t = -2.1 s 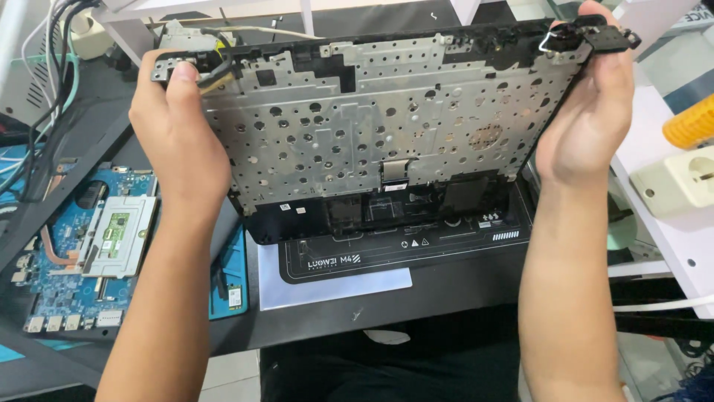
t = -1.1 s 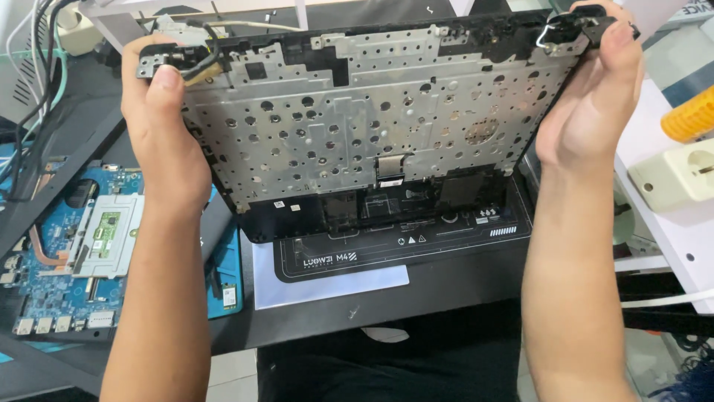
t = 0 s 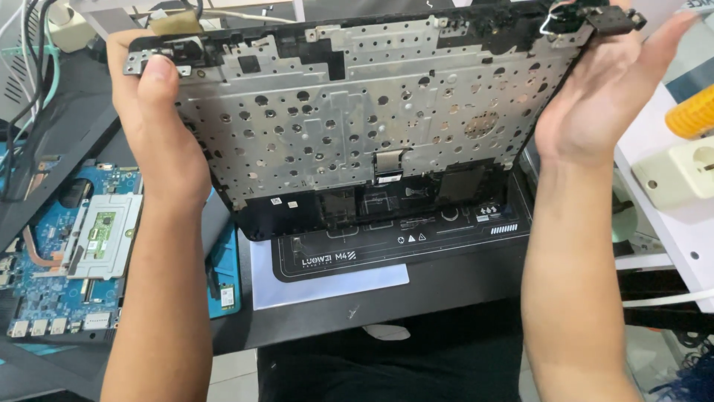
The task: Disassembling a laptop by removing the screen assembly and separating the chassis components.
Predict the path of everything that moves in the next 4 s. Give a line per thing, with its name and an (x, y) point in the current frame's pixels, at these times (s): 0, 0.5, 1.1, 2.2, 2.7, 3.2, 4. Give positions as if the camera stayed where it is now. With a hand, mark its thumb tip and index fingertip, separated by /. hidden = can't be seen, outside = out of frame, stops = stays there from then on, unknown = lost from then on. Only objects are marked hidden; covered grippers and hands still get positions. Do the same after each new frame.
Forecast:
laptop top case with metal keyboard backplate: (374, 128) (370, 129) (375, 129) (368, 117) (374, 86) (374, 103) (378, 106)
left hand: (160, 65)/(175, 60) (161, 66)/(175, 55) (159, 68)/(176, 56) (234, 120)/(199, 89) (227, 83)/(187, 61) (247, 92)/(219, 65) (245, 93)/(204, 55)
right hand: (662, 28)/outside (611, 35)/(570, 15) (587, 47)/(578, 6) (535, 70)/(555, 23) (567, 32)/(593, 9) (603, 17)/outside (624, 25)/outside

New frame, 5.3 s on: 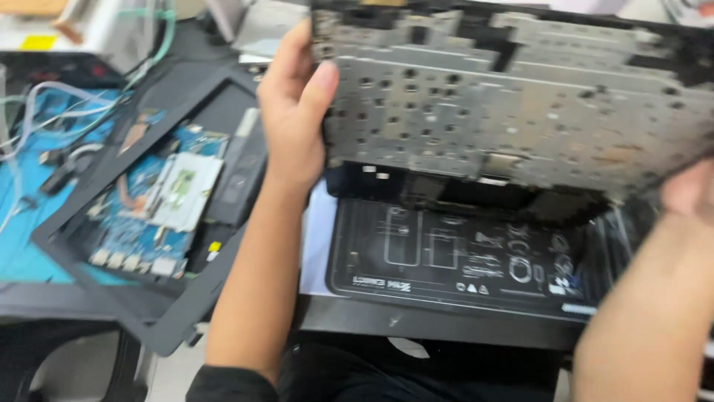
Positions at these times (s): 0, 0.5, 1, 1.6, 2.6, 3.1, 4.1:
laptop top case with metal keyboard backplate: (496, 128) (461, 118) (489, 123) (481, 123) (489, 131) (490, 130) (472, 122)
left hand: (328, 64)/(327, 20) outside outside outside outside (332, 24)/(357, 1) (363, 45)/(355, 3)

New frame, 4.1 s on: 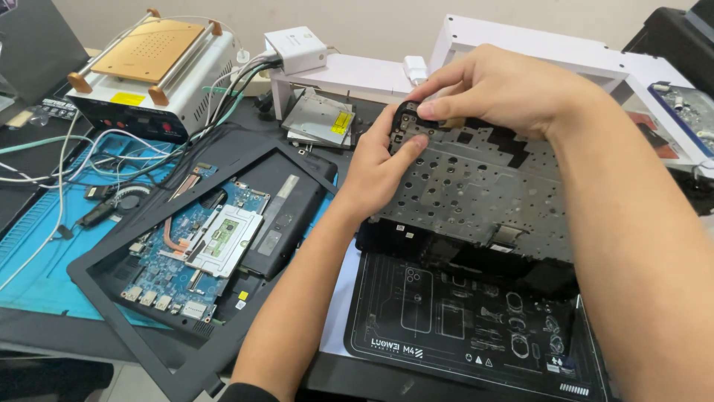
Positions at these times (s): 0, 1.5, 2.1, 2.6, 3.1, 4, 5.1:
laptop top case with metal keyboard backplate: (502, 207) (503, 200) (507, 210) (483, 263) (465, 275) stops
left hand: (424, 139)/(420, 110) (417, 121)/(420, 110) (413, 145)/(412, 109) (404, 184)/(402, 161) (389, 205)/(378, 174) (380, 204)/(371, 174) (399, 217)/(395, 184)
right hand: (424, 112)/(411, 100) (705, 205)/outside (594, 233)/(616, 209) (572, 287)/(589, 262) (569, 291)/(575, 285) (585, 308)/(593, 296) (575, 272)/(579, 257)

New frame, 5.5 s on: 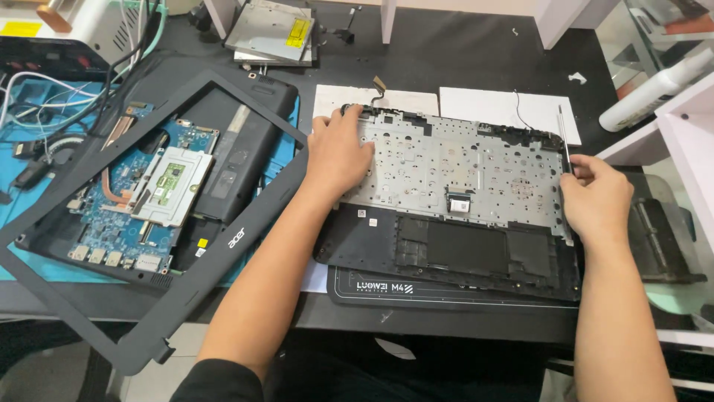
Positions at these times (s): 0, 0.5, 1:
left hand: (369, 148)/(358, 107) (362, 156)/(349, 112) (353, 262)/(324, 221)
right hand: (566, 177)/(572, 160) (562, 176)/(572, 162) (579, 185)/(586, 167)

